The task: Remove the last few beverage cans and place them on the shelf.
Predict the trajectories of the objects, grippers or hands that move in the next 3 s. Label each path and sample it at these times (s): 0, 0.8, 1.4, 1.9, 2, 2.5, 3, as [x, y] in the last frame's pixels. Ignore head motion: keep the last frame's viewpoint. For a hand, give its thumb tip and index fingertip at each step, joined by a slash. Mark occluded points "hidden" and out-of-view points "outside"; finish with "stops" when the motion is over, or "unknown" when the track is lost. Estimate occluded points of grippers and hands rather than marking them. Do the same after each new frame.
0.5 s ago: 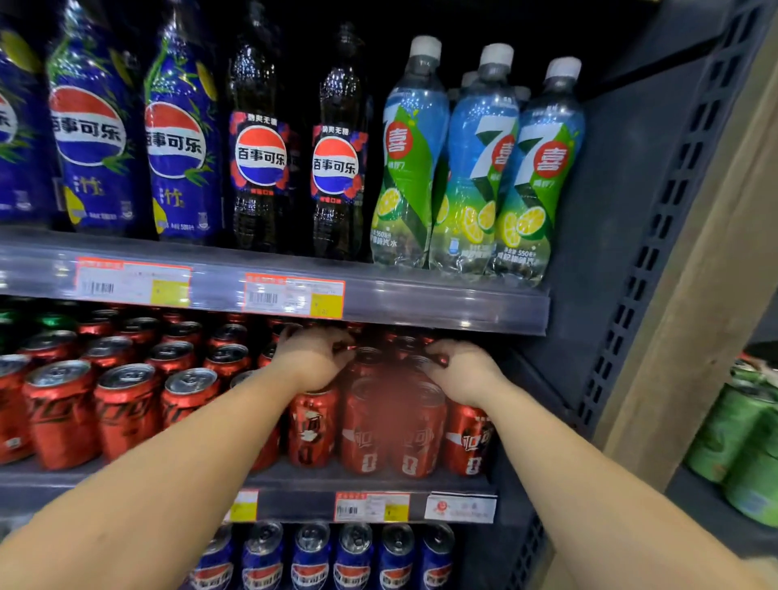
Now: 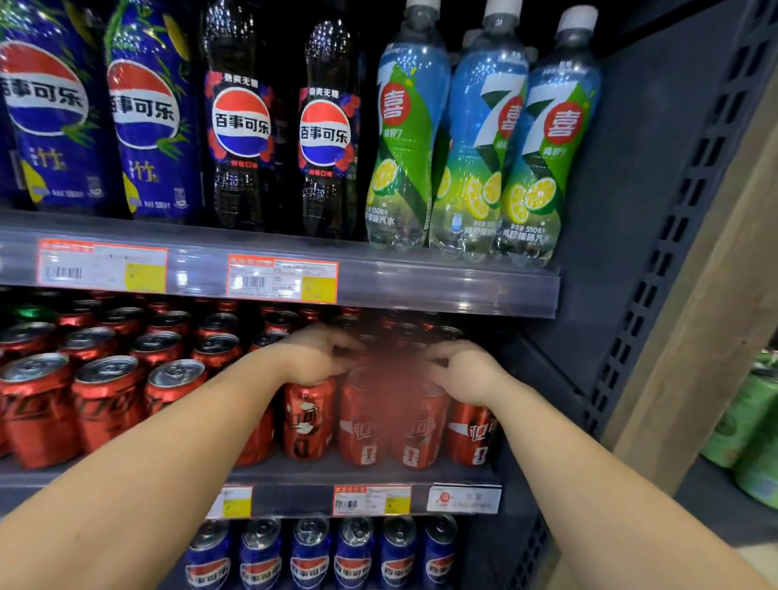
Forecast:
left hand: [357, 361]/[368, 343] [357, 366]/[364, 328] [363, 359]/[357, 352] [337, 356]/[332, 336] [336, 356]/[331, 336] [347, 349]/[336, 331] [375, 406]/[370, 342]
right hand: [413, 365]/[414, 358] [389, 402]/[392, 361] [382, 431]/[382, 378] [353, 428]/[360, 375] [354, 425]/[360, 376] [357, 425]/[360, 373] [402, 415]/[409, 357]

